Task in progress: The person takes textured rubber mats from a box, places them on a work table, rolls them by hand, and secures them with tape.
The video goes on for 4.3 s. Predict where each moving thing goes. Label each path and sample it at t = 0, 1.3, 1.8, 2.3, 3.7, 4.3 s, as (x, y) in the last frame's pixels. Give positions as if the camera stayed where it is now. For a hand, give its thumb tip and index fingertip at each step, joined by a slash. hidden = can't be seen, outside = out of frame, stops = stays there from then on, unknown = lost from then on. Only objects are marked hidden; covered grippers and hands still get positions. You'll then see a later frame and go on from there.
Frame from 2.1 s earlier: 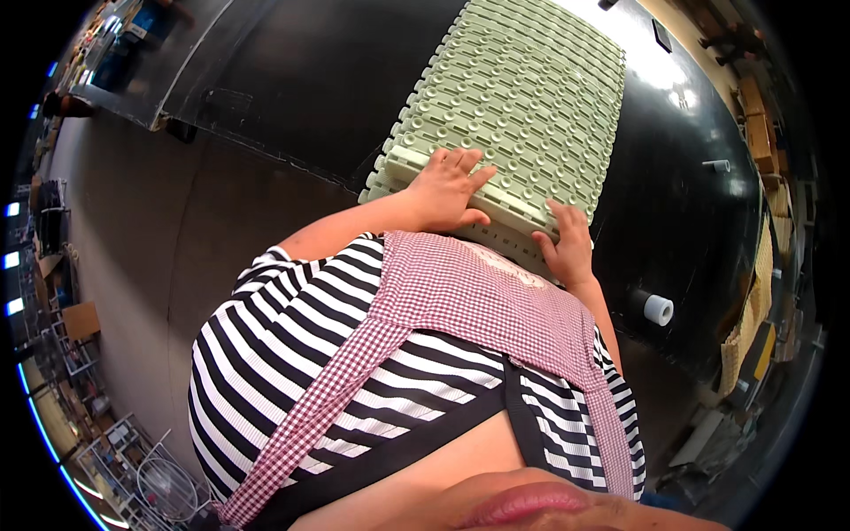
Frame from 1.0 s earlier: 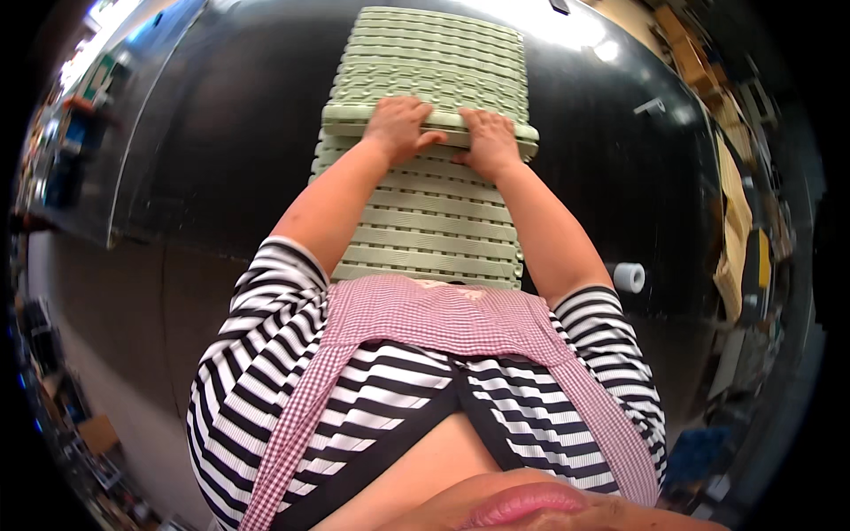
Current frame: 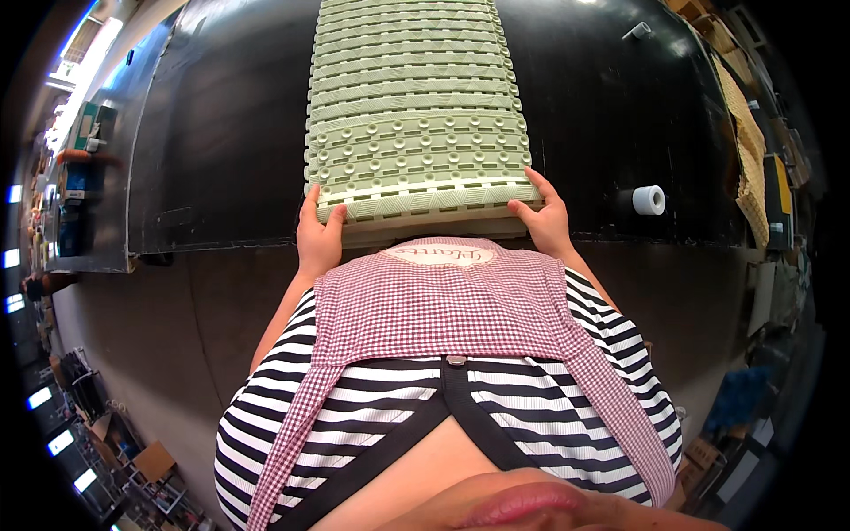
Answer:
green textured rubber mat: (420, 175) (450, 156) (421, 157) (415, 165) (416, 107) (413, 98)
roll of clear tape: (648, 200) (647, 203) (469, 159) (438, 175) (425, 139) (435, 136)
left hand: (342, 206)/(318, 186) (414, 186)/(430, 144) (435, 199)/(429, 141) (439, 147)/(434, 145) (389, 131)/(395, 90) (389, 132)/(396, 96)
right hand: (509, 204)/(524, 173) (652, 199)/(646, 207) (459, 144)/(454, 135) (432, 156)/(441, 104) (419, 136)/(413, 110) (430, 137)/(419, 110)

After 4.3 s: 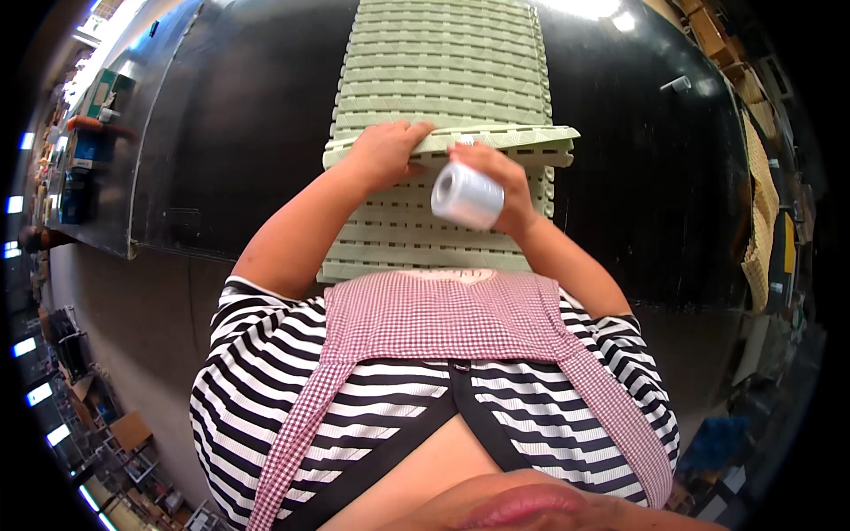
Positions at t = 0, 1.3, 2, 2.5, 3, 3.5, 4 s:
green textured rubber mat: (449, 143) (424, 153) (432, 79) (279, 102) (218, 181) stops
green textured rubber mat: (445, 101) (445, 101) (445, 101) (445, 101) (445, 101) (445, 101) (452, 124)
roll of clear tape: (467, 196) (458, 140) (443, 104) (591, 236) (627, 235) stops
left hand: (416, 169)/(428, 131) (421, 153)/(417, 134) (425, 92)/(433, 65) (300, 133)/(273, 118) (282, 188)/(278, 182) (346, 228)/(330, 203) (341, 171)/(373, 168)
right hand: (460, 190)/(453, 160) (447, 142)/(446, 124) (439, 93)/(435, 84) (594, 226)/(590, 218) (625, 241)/(619, 246) (487, 280)/(492, 241) (551, 257)/(566, 229)

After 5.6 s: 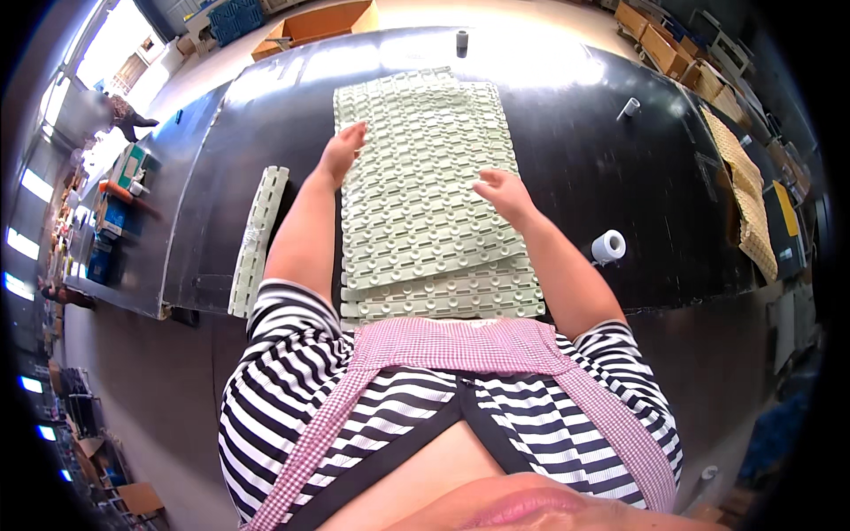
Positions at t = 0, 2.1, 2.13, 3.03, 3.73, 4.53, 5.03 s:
green textured rubber mat: (425, 179) (438, 191) (434, 191) (436, 186) (438, 181) (437, 173) (434, 172)
left hand: (359, 133)/(363, 126) (418, 253)/(420, 225) (419, 254)/(423, 229) (412, 292)/(424, 278) (418, 276)/(409, 267) (409, 248)/(410, 243) (423, 258)/(411, 230)
right hand: (482, 181)/(489, 168) (492, 251)/(487, 229) (489, 252)/(482, 232) (503, 283)/(494, 275) (499, 274)/(501, 264) (496, 240)/(498, 234) (493, 242)/(492, 218)

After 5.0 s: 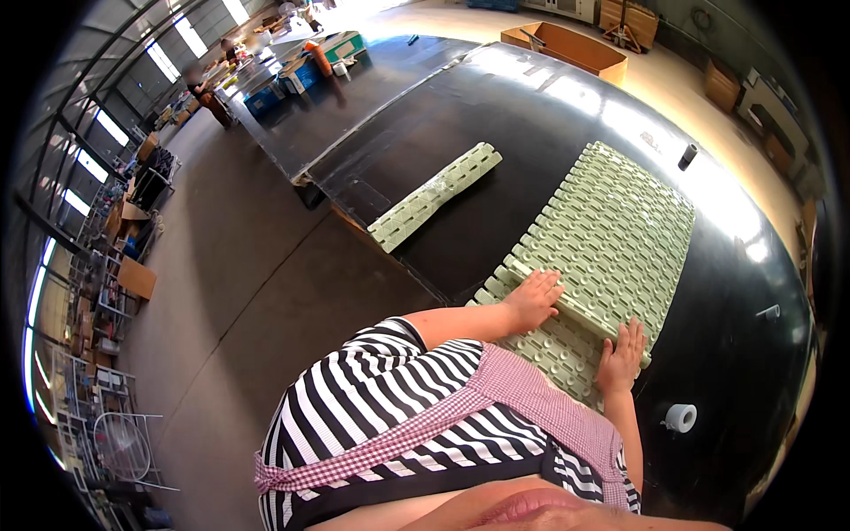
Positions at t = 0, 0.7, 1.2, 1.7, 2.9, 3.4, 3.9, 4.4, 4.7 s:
green textured rubber mat: (606, 250) (616, 244) (611, 231) (618, 227) (618, 237) (623, 233) (586, 301) (589, 293) (596, 285)
left hand: (553, 315)/(561, 286) (584, 278)/(584, 250) unknown
right hand: (610, 343)/(624, 323) (624, 300)/(639, 282) (628, 296)/(640, 276) (631, 287)/(644, 268) (619, 301)/(629, 287) (629, 285)/(637, 273) (587, 371)/(603, 359) (600, 358)/(613, 345) (607, 340)/(613, 324)

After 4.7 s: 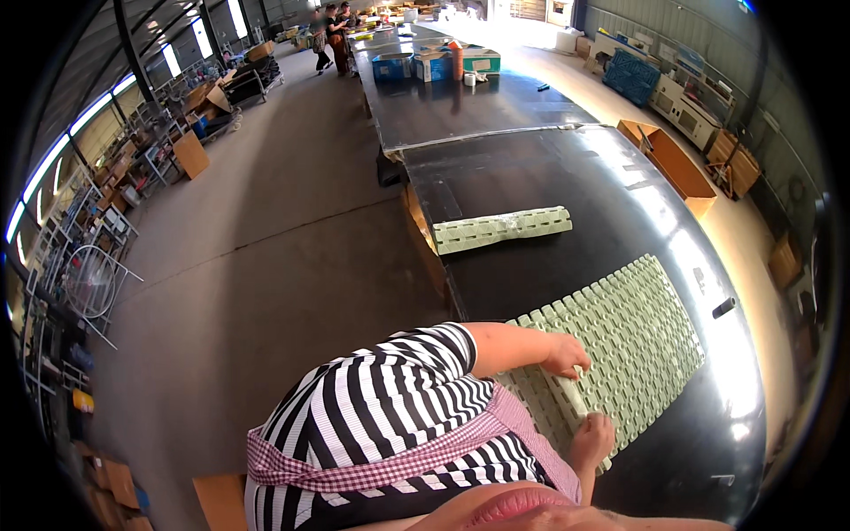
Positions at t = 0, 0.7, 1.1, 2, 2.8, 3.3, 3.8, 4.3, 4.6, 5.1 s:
green textured rubber mat: (595, 372) (600, 365) (602, 370) (589, 380) (580, 378) (581, 387) (599, 373) (630, 356) (637, 352) (580, 396)
left hand: (575, 381)/(580, 372) (554, 337)/(553, 316) (552, 342)/(553, 324) (531, 348)/(530, 328) (522, 347)/(523, 334) (534, 343)/(529, 330) (558, 402)/(582, 381) (629, 363)/(640, 349) (622, 355)/(640, 345) (565, 399)/(589, 393)
right hand: (580, 425)/(592, 414) (593, 433)/(605, 420) (604, 457)/(618, 455) (597, 479)/(596, 470) (592, 464)/(600, 461) (596, 452)/(612, 450) (598, 405)/(607, 400) (607, 387)/(639, 365) (624, 377)/(649, 356) (571, 431)/(597, 408)

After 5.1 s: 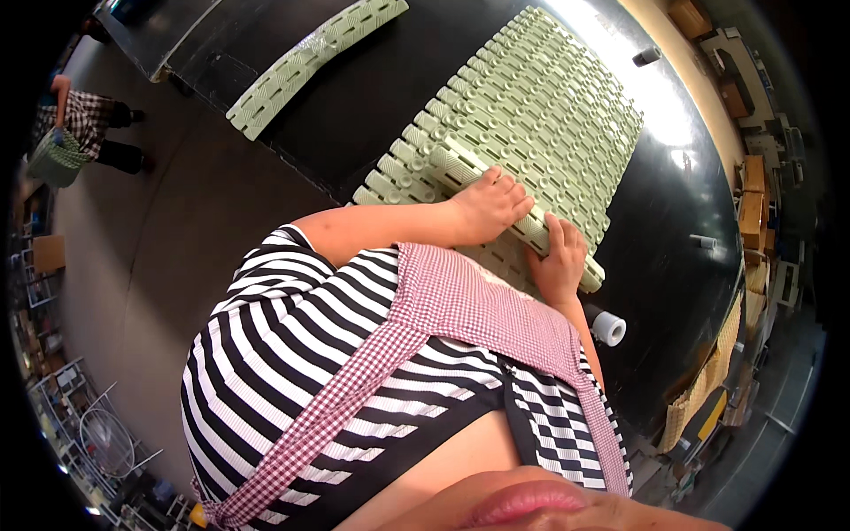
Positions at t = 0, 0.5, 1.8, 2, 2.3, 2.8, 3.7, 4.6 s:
green textured rubber mat: (521, 206) (514, 219) (520, 197) (524, 193) (504, 227) (496, 220) (491, 220) (501, 232)
left hand: (505, 217)/(530, 199) (445, 187)/(439, 154) (499, 213)/(522, 182) (494, 200)/(524, 170) (481, 217)/(500, 204) (469, 235)/(502, 206) stops
right hand: (530, 248)/(549, 215) (572, 286)/(595, 271) (533, 239)/(558, 208) (540, 235)/(562, 204) (524, 268)/(546, 239) (520, 267)/(541, 240) (509, 264)/(536, 234) (509, 271)/(537, 238)

